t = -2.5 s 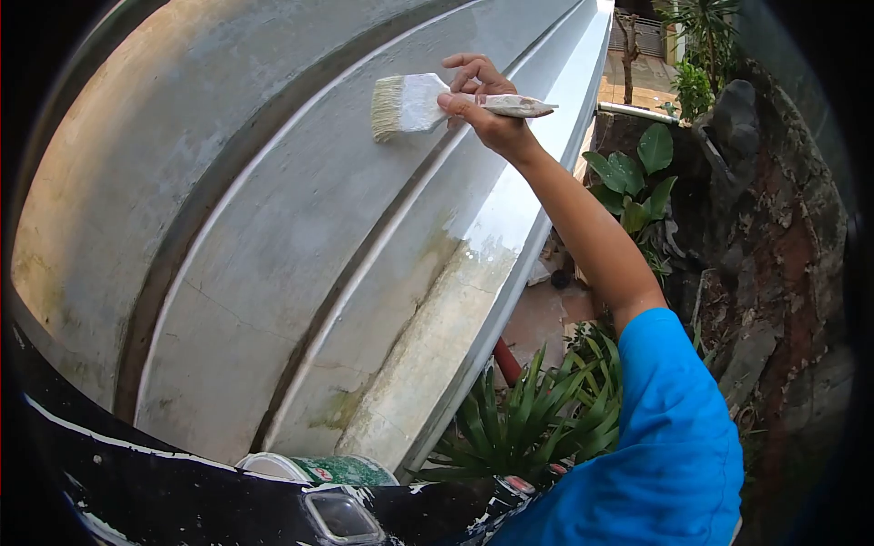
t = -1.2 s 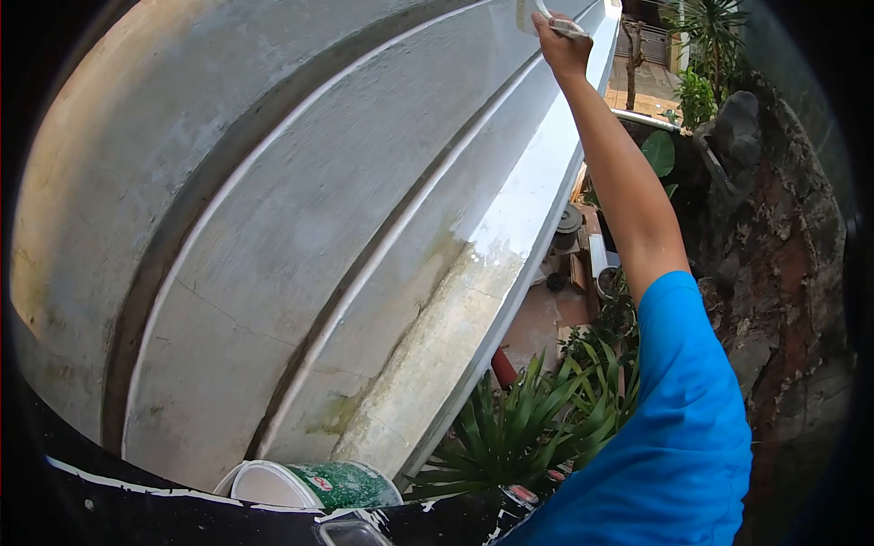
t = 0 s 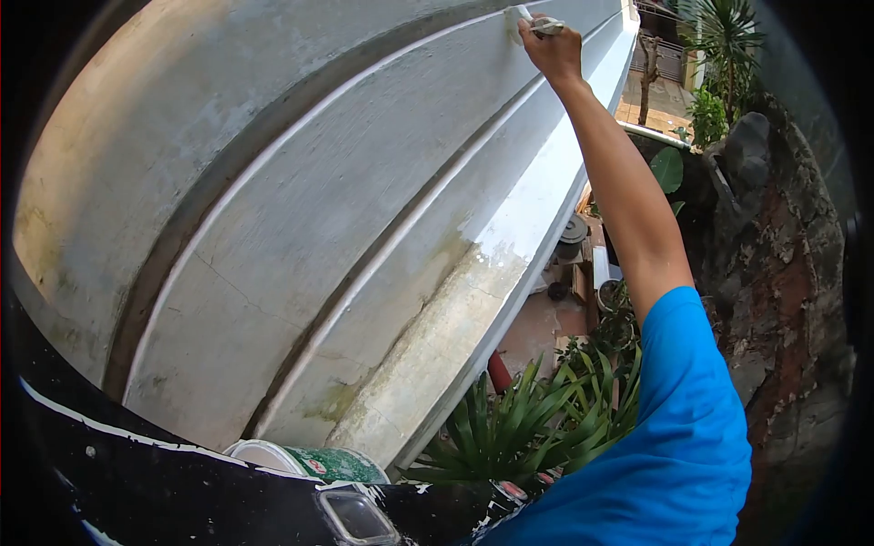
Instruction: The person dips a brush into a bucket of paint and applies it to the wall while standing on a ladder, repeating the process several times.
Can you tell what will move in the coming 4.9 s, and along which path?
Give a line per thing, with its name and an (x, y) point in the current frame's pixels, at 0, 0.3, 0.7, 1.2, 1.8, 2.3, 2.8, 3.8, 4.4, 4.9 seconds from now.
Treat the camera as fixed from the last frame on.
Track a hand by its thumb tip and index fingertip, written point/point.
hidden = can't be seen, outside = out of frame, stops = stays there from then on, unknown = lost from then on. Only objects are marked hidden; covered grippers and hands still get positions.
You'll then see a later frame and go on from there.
white paintbrush: (533, 23) (363, 182) (489, 112) (472, 149) (557, 99) (419, 280) (550, 72) (546, 166) (224, 448) (260, 498)
green and white paint bucket: hidden hidden (303, 471) (305, 473) (304, 475) (305, 479) (305, 470) (298, 497) (279, 508) (283, 502)
right hand: (516, 26)/(523, 23) (361, 176)/(367, 150) (488, 111)/(487, 101) (465, 151)/(470, 137) (545, 97)/(549, 92) (421, 279)/(413, 254) (535, 69)/(541, 71) (541, 163)/(540, 154) (208, 451)/(210, 424) (278, 514)/(266, 500)

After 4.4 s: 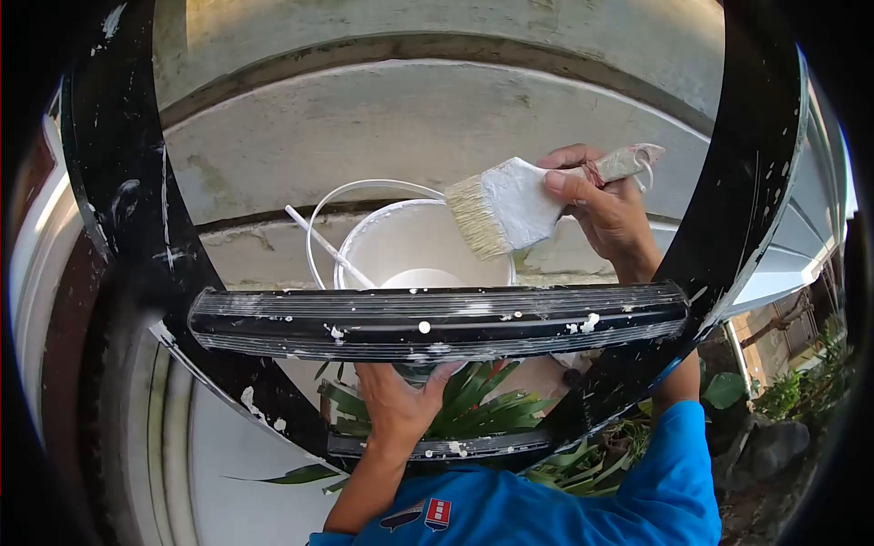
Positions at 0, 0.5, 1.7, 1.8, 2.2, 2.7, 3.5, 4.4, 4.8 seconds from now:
white paintbrush: (549, 191) (417, 253) (550, 210) (551, 217) (553, 230) (567, 248) (707, 231) (698, 242) (757, 253)
green and white paint bucket: (425, 277) (421, 278) (426, 275) (426, 274) (424, 277) (427, 280) (446, 293) (347, 314) (389, 300)
left hand: (454, 364)/(386, 322) (439, 363)/(412, 333) (450, 364)/(383, 321) (450, 364)/(382, 321) (457, 361)/(382, 319) (453, 362)/(373, 317) (468, 365)/(393, 324) (422, 361)/(334, 339) (409, 369)/(324, 346)
right hand: (555, 178)/(546, 169) (415, 280)/(418, 260) (578, 207)/(565, 194) (575, 214)/(563, 201) (575, 224)/(565, 211) (587, 234)/(575, 226) (709, 240)/(715, 236) (698, 251)/(707, 240) (754, 247)/(759, 247)

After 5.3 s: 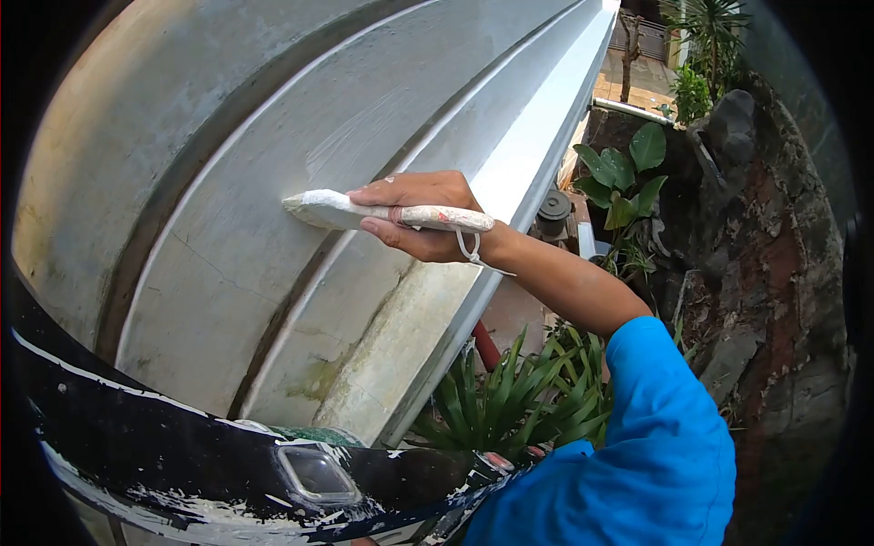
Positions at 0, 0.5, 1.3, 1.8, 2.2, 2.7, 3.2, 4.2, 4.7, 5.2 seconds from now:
white paintbrush: (366, 213) (486, 38) (532, 36) (390, 142) (519, 66) (437, 141) (530, 39) outside (315, 200) (499, 50)
green and white paint bucket: (314, 438) (336, 435) (298, 445) (293, 449) (297, 455) (295, 462) (297, 458) (295, 459) (296, 443) (308, 438)
left hand: (343, 515)/outside (354, 511)/(307, 544) (351, 503)/(302, 532) (349, 499)/(301, 524) (345, 499)/(302, 522) (346, 495)/(305, 513) (342, 498)/(308, 516) (338, 498)/(311, 508) (333, 510)/(312, 514) (351, 514)/outside
right hand: (375, 210)/(369, 188) (483, 38)/(487, 30) (521, 34)/(523, 30) (394, 148)/(391, 134) (511, 63)/(513, 58) (439, 148)/(438, 135) (519, 37)/(522, 33) outside (323, 209)/(312, 195) (487, 54)/(487, 49)

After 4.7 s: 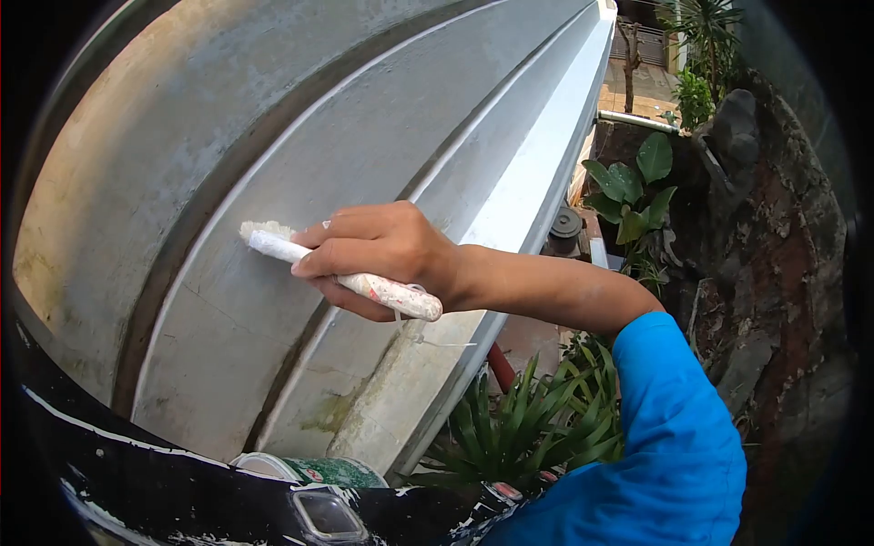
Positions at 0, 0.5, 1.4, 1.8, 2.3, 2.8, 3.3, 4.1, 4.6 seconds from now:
white paintbrush: (317, 262) (497, 81) (535, 107) (350, 397) (466, 108) (228, 297) (336, 166) (394, 226) (297, 350)
green and white paint bucket: (310, 472) (322, 467) (322, 466) (330, 466) (295, 530) (302, 524) (301, 512) (302, 511) (279, 520)
left hand: (346, 535)/(325, 538) (364, 539)/outside (365, 545)/outside (361, 538)/outside (363, 536)/outside (360, 536)/outside (360, 536)/outside (359, 539)/outside (351, 543)/outside
right hand: (325, 269)/(313, 258) (485, 87)/(485, 81) (526, 112)/(526, 107) (368, 389)/(361, 387) (455, 119)/(461, 101) (239, 317)/(230, 290) (338, 177)/(334, 153) (399, 233)/(395, 227) (318, 320)/(308, 318)

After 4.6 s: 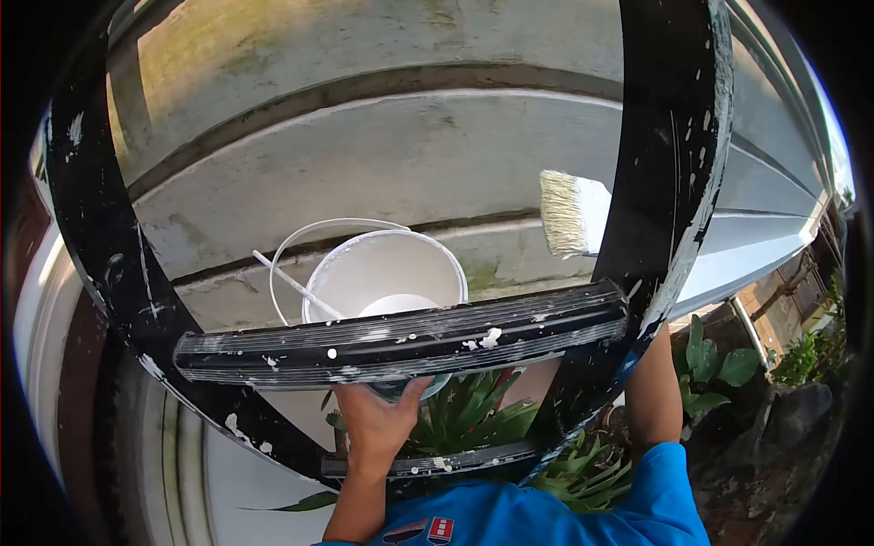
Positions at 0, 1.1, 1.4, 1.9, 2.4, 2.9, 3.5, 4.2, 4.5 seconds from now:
white paintbrush: (584, 214) (381, 276) (446, 241) (491, 251) (654, 266) (692, 236) (705, 227) (665, 236) (727, 240)
green and white paint bucket: (385, 303) (386, 309) (382, 306) (383, 305) (404, 329) (373, 346) (351, 348) (342, 346) (369, 330)
left hand: (428, 379)/(355, 339) (422, 384)/(373, 346) (429, 385)/(347, 342) (426, 381)/(340, 342) (420, 376)/(337, 343) (415, 380)/(337, 348) (413, 379)/(337, 350) (417, 378)/(341, 344) (416, 380)/(333, 349)
right hand: (631, 216)/(615, 208) (374, 293)/(378, 273) (457, 227)/(461, 218) (521, 247)/(514, 243) (664, 267)/(665, 270) (694, 228)/(695, 227) (709, 219)/(705, 221) (662, 226)/(658, 222) (721, 234)/(731, 226)

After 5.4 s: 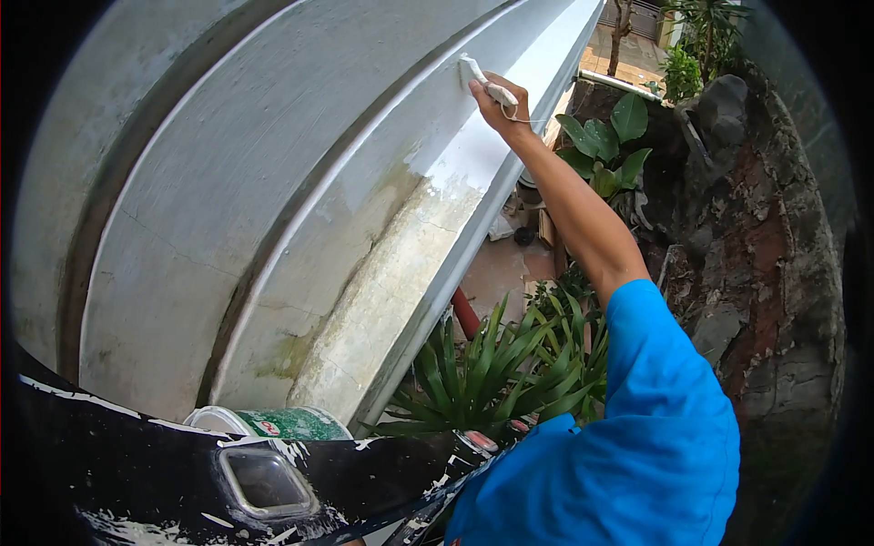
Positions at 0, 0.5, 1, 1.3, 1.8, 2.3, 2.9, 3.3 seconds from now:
white paintbrush: (482, 81) (443, 138) (497, 74) (427, 184) (505, 69) (390, 212) (432, 95) (327, 253)
green and white paint bucket: (270, 426) (270, 432) (270, 435) (273, 447) (271, 438) (268, 436) (270, 427) (286, 419)
left hand: (327, 499)/(269, 522) (321, 502)/(271, 511) (310, 512)/(278, 519) (310, 495)/(277, 501) (303, 507)/(279, 510) (318, 504)/(273, 512) (325, 497)/(262, 520) (315, 501)/(260, 520)
right hand: (476, 84)/(478, 82) (442, 144)/(439, 133) (494, 74)/(498, 74) (432, 180)/(426, 162) (493, 73)/(495, 69) (395, 214)/(386, 193) (423, 88)/(430, 84) (318, 240)/(320, 230)

